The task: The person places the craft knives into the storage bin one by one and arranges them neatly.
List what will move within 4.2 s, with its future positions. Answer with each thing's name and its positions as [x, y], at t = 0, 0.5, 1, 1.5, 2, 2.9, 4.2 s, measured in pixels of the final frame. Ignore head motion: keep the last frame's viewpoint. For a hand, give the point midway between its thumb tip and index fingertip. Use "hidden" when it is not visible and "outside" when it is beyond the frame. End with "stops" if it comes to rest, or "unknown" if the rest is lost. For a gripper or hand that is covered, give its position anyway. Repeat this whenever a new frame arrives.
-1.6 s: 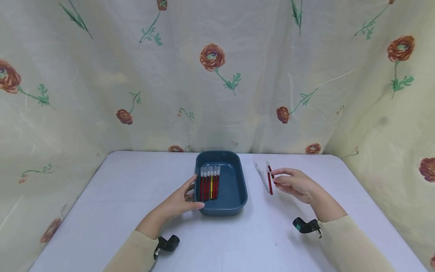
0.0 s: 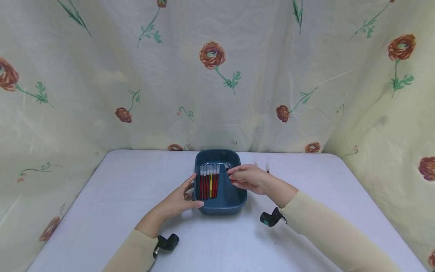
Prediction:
red craft knife with clear cap: [230, 173] [224, 175] [221, 178] stops
red craft knife with clear cap: [268, 170] [268, 170] [268, 170] [268, 170] [268, 170] hidden [269, 179]
right hand: [233, 172] [228, 172] [225, 173] [225, 174] [226, 174] [235, 171] [268, 175]

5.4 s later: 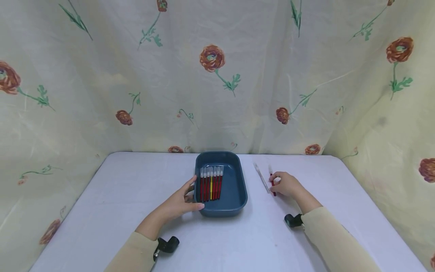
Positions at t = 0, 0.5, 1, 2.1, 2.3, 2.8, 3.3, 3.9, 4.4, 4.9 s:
red craft knife with clear cap: [273, 181] [273, 181] [272, 180] [251, 169] [244, 170] [232, 174] [229, 176] [226, 178] stops
right hand: [271, 182] [272, 182] [271, 180] [251, 168] [246, 169] [234, 172] [232, 173] stops

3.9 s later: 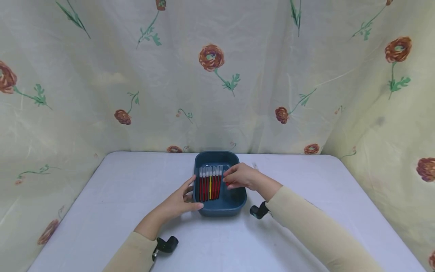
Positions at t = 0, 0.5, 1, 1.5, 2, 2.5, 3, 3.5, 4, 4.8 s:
right hand: [228, 174] [227, 174] [228, 174] [231, 172] [239, 169] [252, 171] [262, 176] [263, 179] stops

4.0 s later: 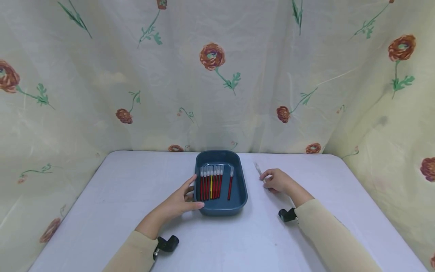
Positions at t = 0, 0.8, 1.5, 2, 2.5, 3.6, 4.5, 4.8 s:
silver craft knife with clear cap: [262, 177] [263, 177] [265, 175] [262, 171] [254, 166] [230, 173] [225, 176] [224, 178]
right hand: [264, 180] [265, 180] [266, 175] [262, 172] [255, 168] [234, 172] [227, 175] [226, 174]

